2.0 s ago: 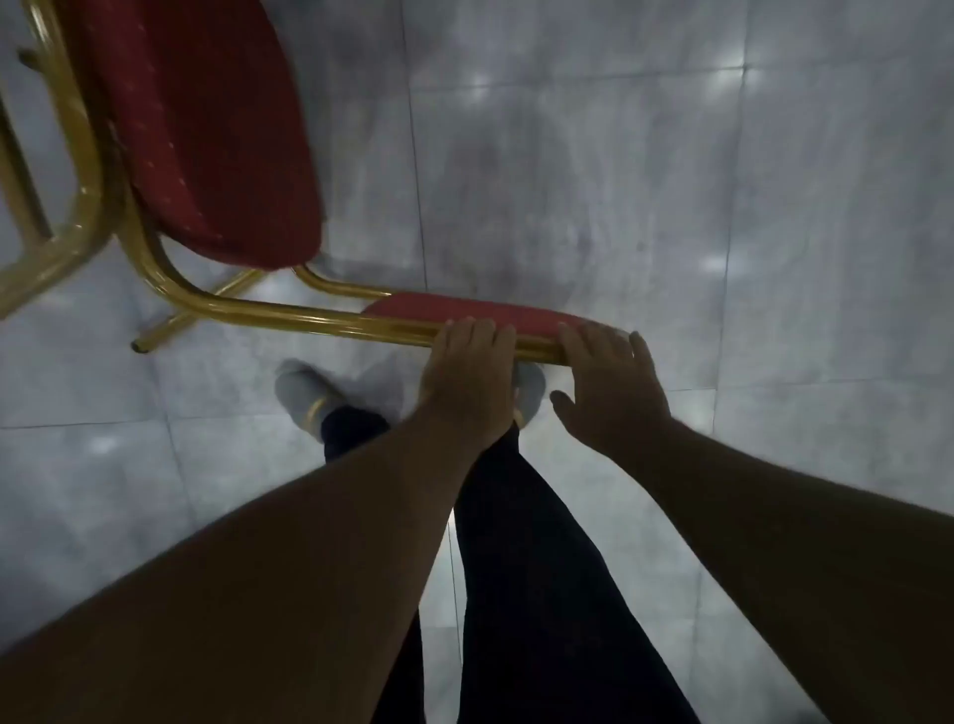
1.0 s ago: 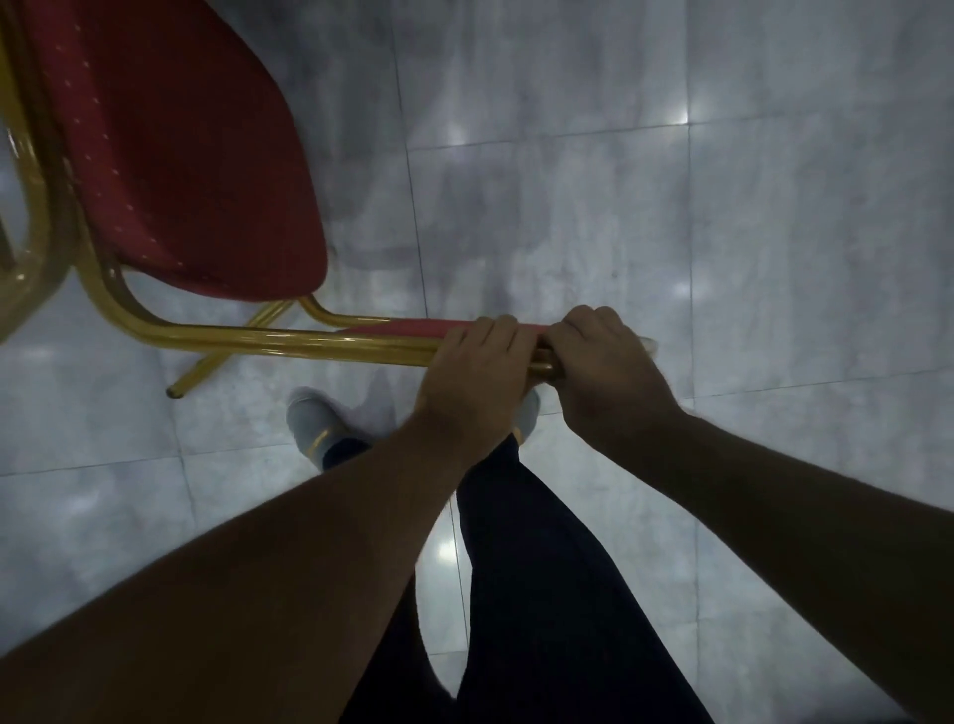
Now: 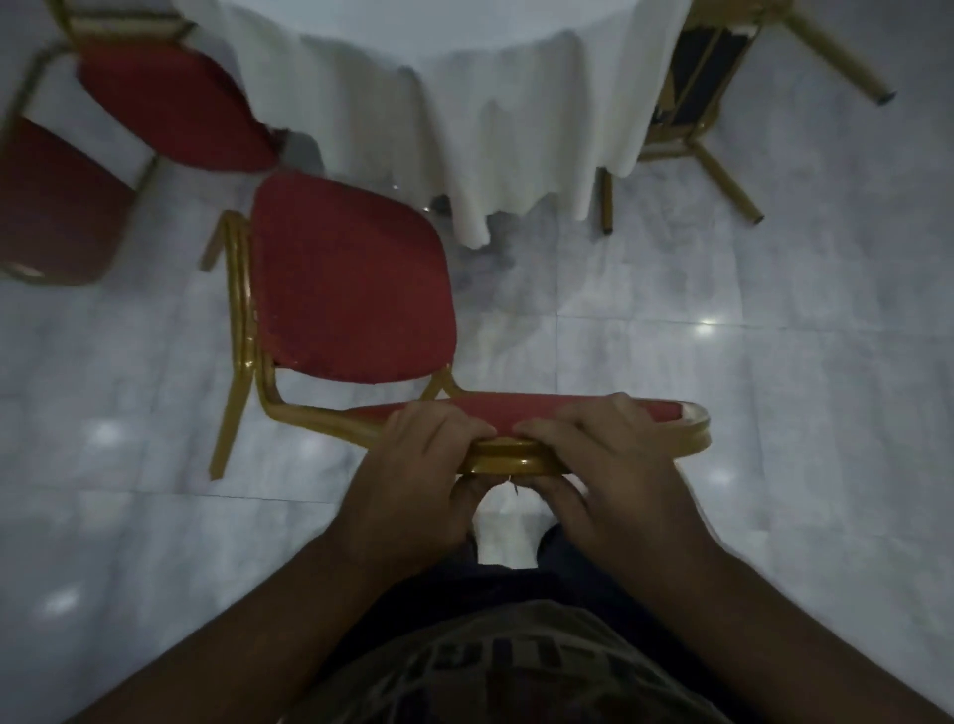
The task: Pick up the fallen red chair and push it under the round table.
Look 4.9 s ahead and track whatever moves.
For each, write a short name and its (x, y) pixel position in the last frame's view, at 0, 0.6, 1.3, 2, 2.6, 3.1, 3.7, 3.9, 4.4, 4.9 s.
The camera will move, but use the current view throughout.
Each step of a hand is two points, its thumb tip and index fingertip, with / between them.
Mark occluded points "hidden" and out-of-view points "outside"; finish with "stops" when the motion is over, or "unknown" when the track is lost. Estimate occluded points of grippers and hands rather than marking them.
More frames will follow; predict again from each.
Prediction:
red chair with gold frame: (373, 343) (321, 357) (314, 336) (436, 287) (437, 272) (438, 251) (442, 233) (443, 226) (444, 202) (412, 228)
left hand: (497, 462)/(494, 432) (296, 556)/(259, 506) (115, 485)/(41, 494) (326, 317)/(279, 335) (322, 283)/(292, 293) (327, 219)/(296, 236) (328, 166)/(298, 190) (332, 151)/(299, 178) (322, 154)/(306, 171) (518, 119)/(505, 107)
right hand: (526, 460)/(523, 425) (292, 557)/(279, 502) (123, 481)/(200, 441) (350, 319)/(394, 335) (358, 291)/(401, 293) (362, 227)/(412, 237) (362, 175)/(414, 195) (362, 159)/(414, 182) (356, 148)/(411, 183) (584, 147)/(647, 130)

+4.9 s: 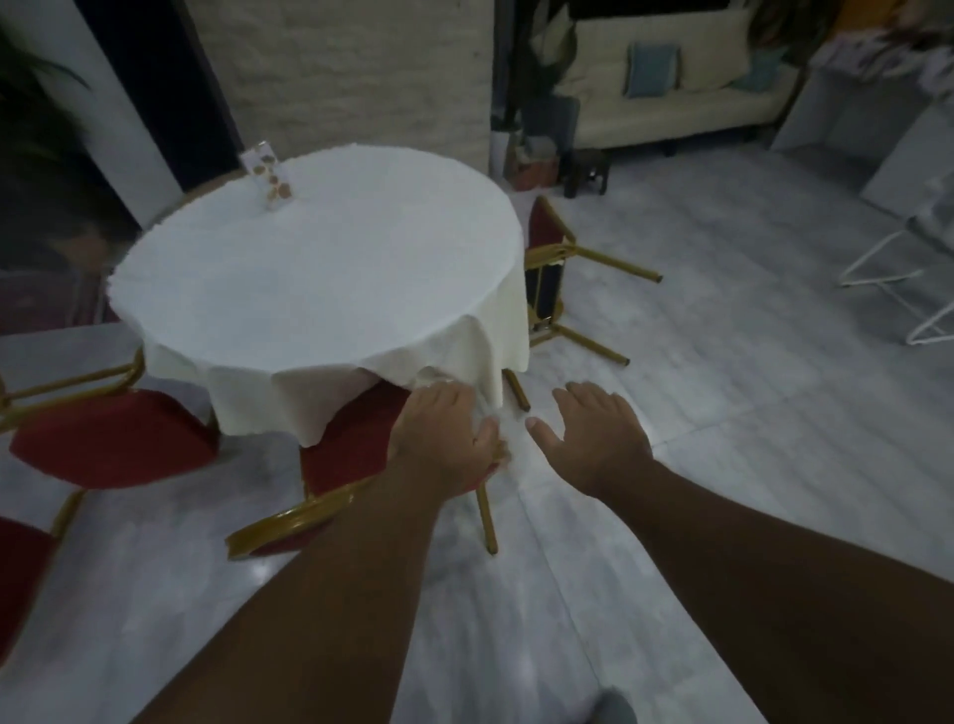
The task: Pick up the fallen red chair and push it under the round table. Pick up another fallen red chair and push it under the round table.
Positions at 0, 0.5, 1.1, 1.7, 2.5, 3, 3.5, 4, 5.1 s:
left hand: (488, 415)/(470, 404) (733, 308)/(694, 286) (765, 221)/(743, 216) (786, 164)/(763, 165) (680, 112)/(662, 117) (624, 103)/(611, 114) (572, 136)/(564, 149) (557, 183)/(548, 195) (550, 196)/(547, 201)
right hand: (533, 416)/(557, 386) (763, 319)/(767, 300) (808, 220)/(816, 214) (827, 170)/(828, 169) (698, 107)/(692, 110) (627, 100)/(614, 104) (578, 123)/(566, 130) (556, 174)/(544, 180) (552, 191)/(544, 193)

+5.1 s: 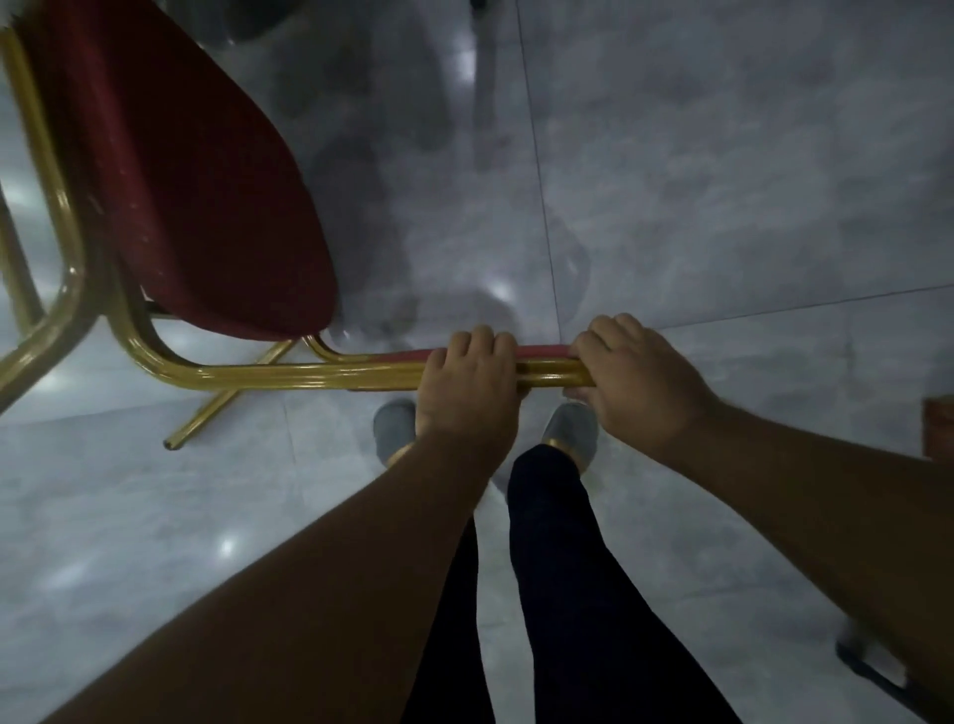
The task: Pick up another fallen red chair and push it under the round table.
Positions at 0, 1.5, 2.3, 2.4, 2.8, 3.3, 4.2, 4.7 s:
red chair with gold frame: (253, 284) outside hidden hidden hidden hidden hidden hidden

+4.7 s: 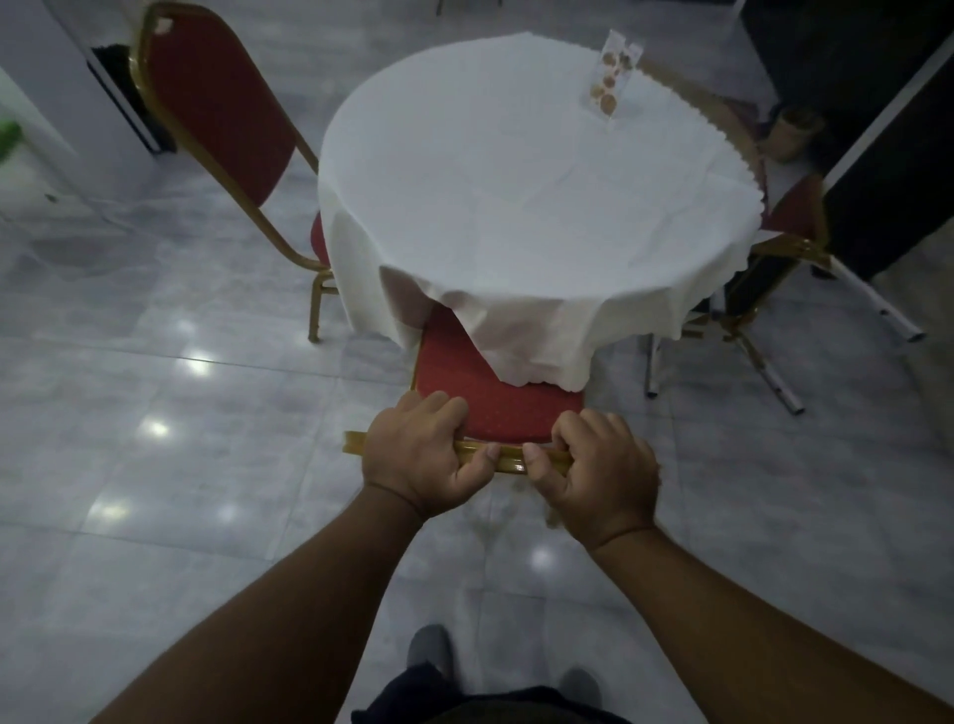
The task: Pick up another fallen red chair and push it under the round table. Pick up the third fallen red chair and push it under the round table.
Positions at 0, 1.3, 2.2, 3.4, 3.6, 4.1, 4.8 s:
left hand: (494, 435)/(451, 439) outside outside outside outside (905, 145)/(882, 162) (832, 191)/(812, 198)
right hand: (532, 439)/(566, 457) outside outside outside outside (924, 128)/(900, 125) (832, 186)/(808, 183)

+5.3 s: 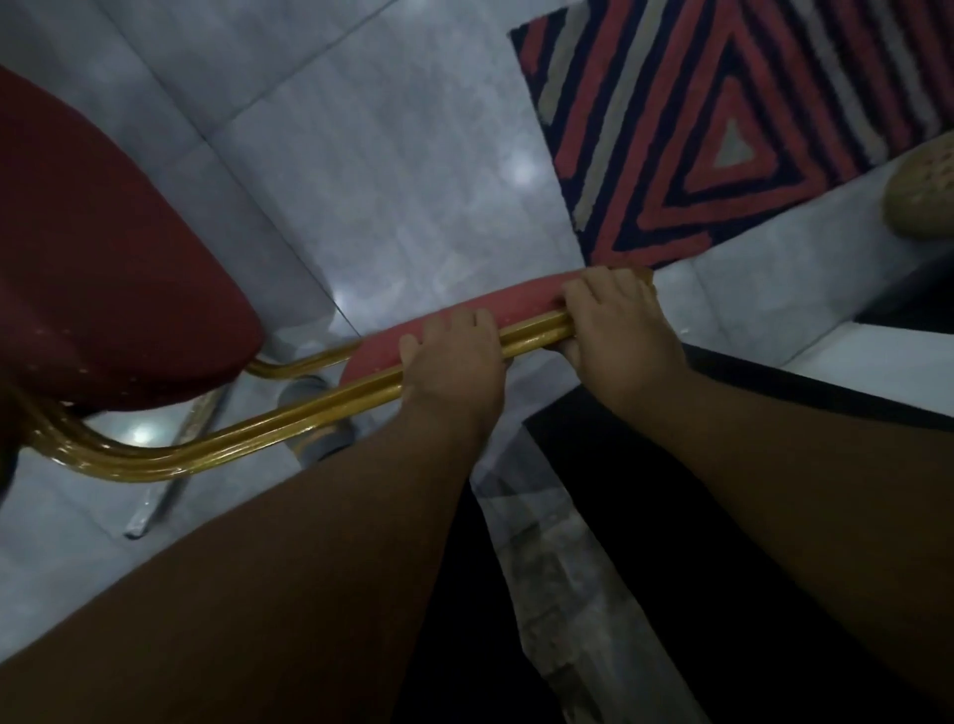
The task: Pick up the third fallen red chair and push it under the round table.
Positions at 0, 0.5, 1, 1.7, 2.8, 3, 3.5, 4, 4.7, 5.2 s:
red chair with white-wrapped gold legs: (194, 343) (101, 353) outside outside outside outside hidden hidden hidden hidden
left hand: (493, 352)/(479, 323) (513, 406)/(499, 370) unknown
right hand: (557, 338)/(568, 309) (566, 397)/(553, 369) unknown

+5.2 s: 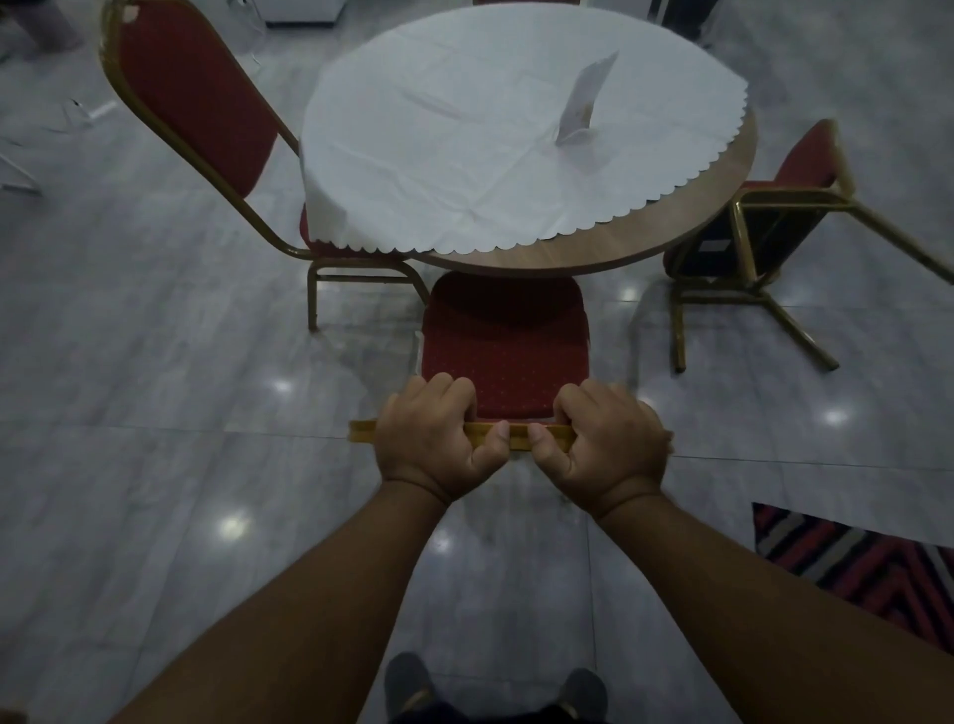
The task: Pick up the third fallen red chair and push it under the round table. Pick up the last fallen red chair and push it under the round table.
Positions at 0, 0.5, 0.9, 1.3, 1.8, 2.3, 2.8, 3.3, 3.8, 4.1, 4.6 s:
red chair with white-wrapped gold legs: (505, 381) (504, 372) (490, 370) (488, 367) (459, 354) (459, 354) hidden hidden hidden hidden hidden
left hand: (502, 410)/(461, 423) (500, 397)/(460, 410) (498, 398)/(462, 406) (563, 398)/(546, 380) (926, 362)/(868, 334) outside outside outside outside outside outside
right hand: (536, 415)/(569, 426) (534, 402)/(567, 415) (532, 400)/(565, 412) (579, 414)/(628, 392) outside outside outside outside outside outside outside

